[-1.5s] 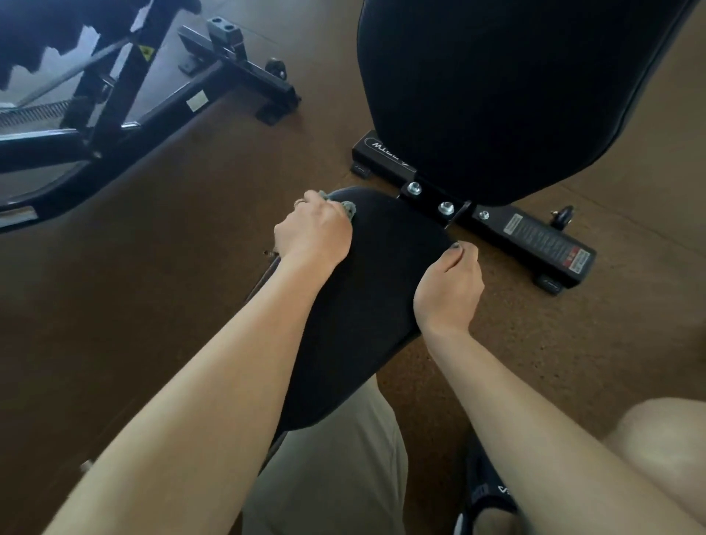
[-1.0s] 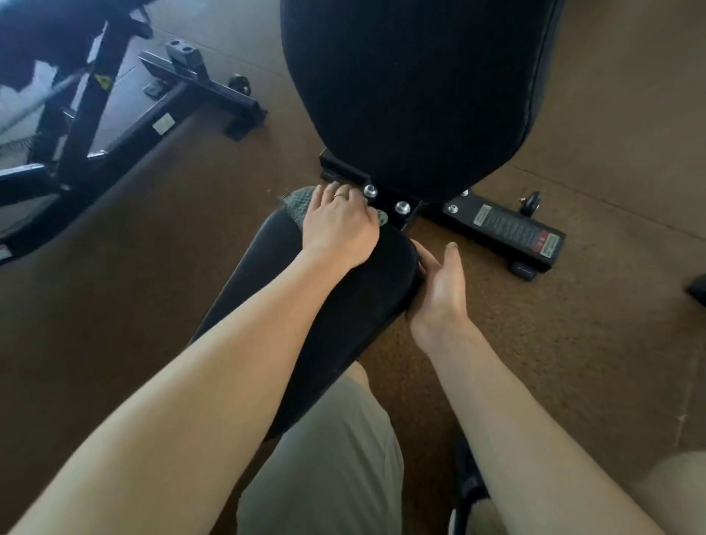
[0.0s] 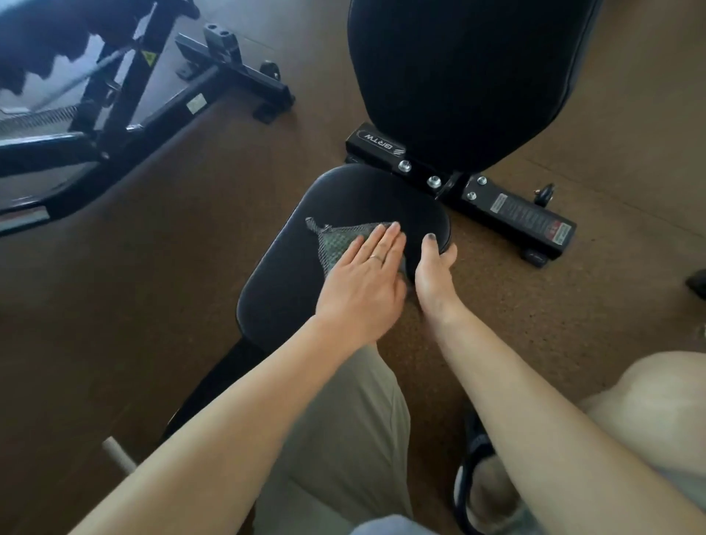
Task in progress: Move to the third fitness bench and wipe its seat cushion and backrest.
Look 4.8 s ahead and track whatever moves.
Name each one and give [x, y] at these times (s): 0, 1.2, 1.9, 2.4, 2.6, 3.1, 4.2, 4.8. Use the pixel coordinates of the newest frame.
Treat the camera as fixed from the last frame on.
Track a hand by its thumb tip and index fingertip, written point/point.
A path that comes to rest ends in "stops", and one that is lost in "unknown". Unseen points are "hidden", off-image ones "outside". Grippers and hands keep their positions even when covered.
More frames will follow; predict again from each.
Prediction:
gray-green cleaning cloth: [346, 247] [276, 283] [288, 330] [350, 267] [325, 290] [382, 234] [454, 28] outside
left hand: [402, 267]/[398, 227] [249, 257]/[267, 273] [334, 339]/[309, 309] [398, 280]/[395, 234] [377, 317]/[367, 272] [436, 255]/[434, 214] outside outside
right hand: [428, 237]/[453, 243] [427, 238]/[448, 243] [424, 239]/[449, 244] [438, 230]/[436, 243] [450, 234]/[425, 247] [467, 231]/[428, 240] outside outside

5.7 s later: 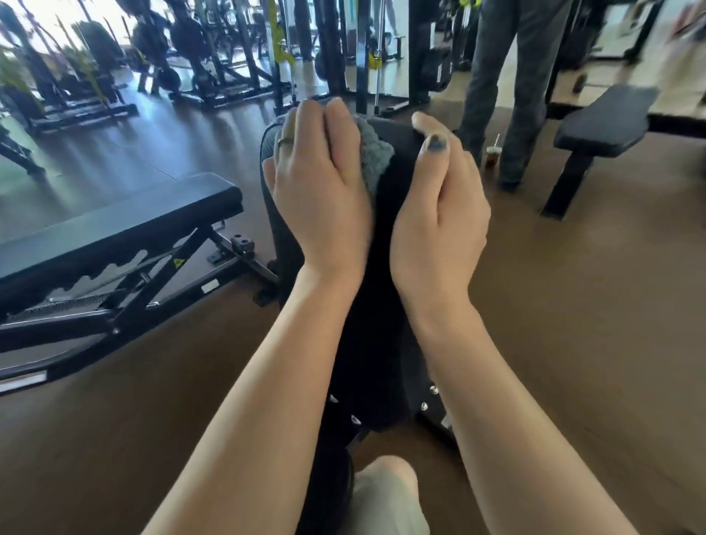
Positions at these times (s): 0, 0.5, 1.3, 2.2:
gray-green cleaning cloth: [371, 154] [366, 150] [401, 134] [399, 136]
left hand: [326, 106]/[341, 142] [328, 99]/[327, 128] [420, 117]/[412, 128] [429, 117]/[421, 136]
right hand: [449, 148]/[424, 117] [460, 153]/[433, 118] [465, 158]/[434, 120] [468, 158]/[436, 123]

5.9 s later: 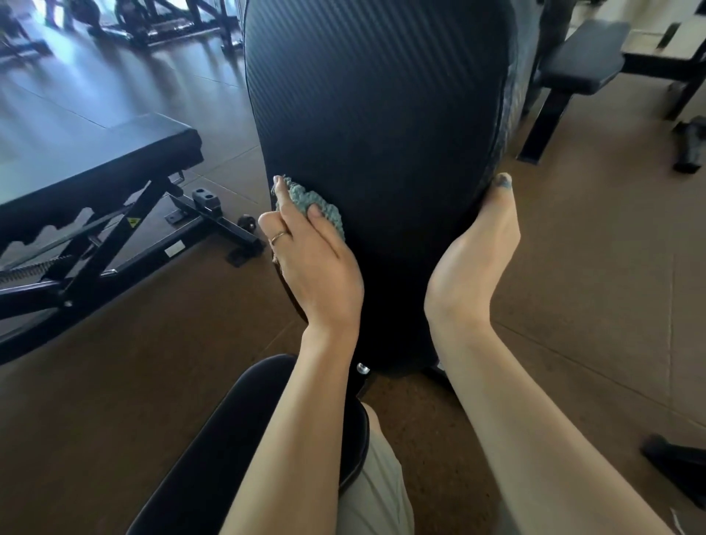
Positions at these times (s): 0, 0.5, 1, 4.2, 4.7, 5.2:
gray-green cleaning cloth: hidden hidden [399, 171] hidden hidden [424, 291]

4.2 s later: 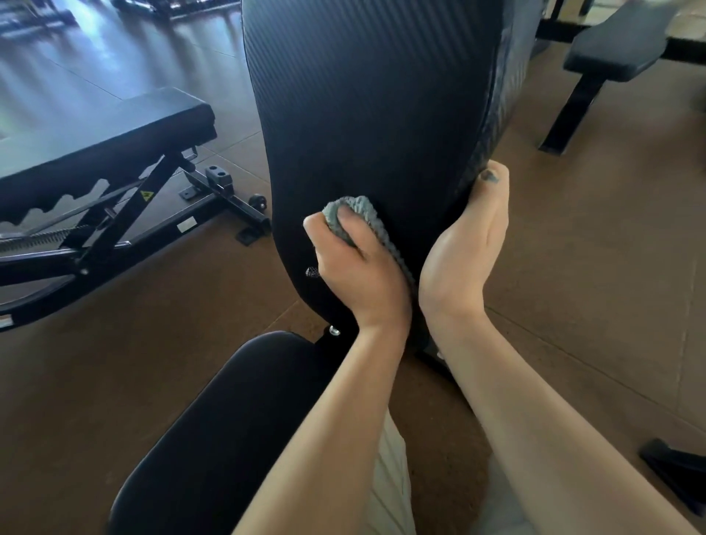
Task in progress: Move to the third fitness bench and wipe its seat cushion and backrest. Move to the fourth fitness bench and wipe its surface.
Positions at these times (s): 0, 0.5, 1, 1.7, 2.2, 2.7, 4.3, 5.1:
gray-green cleaning cloth: hidden hidden [419, 275] [412, 280] [367, 282] [327, 163] hidden hidden

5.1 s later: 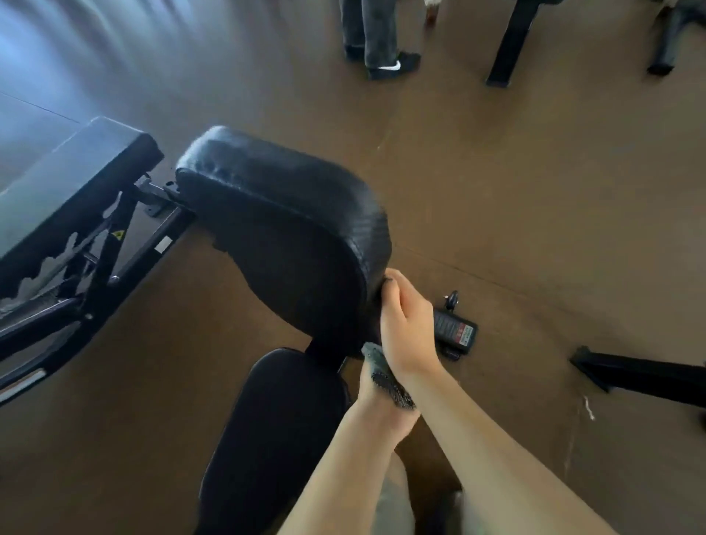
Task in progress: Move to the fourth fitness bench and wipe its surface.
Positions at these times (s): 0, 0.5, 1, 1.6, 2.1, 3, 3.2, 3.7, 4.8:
gray-green cleaning cloth: hidden [482, 278] outside outside outside outside outside outside [59, 74]
right hand: [388, 277]/[362, 281] [445, 140]/[421, 204] outside outside outside outside outside outside [83, 87]/[69, 89]

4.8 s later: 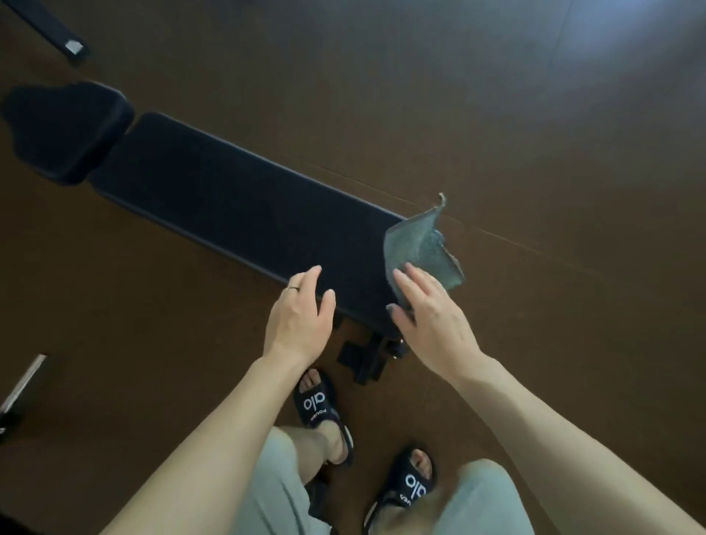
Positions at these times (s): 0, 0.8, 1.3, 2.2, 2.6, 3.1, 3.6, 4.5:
gray-green cleaning cloth: [420, 254] [391, 234] [389, 278] [413, 278] [426, 233] [407, 241] [388, 248] [384, 237]
left hand: [329, 288]/[319, 265] [338, 272]/[339, 270] [336, 273]/[339, 271] [338, 274]/[340, 272] [338, 274]/[341, 273] [335, 276]/[340, 274] stops
right hand: [396, 304]/[398, 272] [380, 237]/[385, 210] [385, 281]/[387, 252] [413, 278]/[439, 264] [432, 234]/[451, 225] [401, 245]/[417, 222] [380, 251]/[384, 223] [373, 240]/[382, 214]

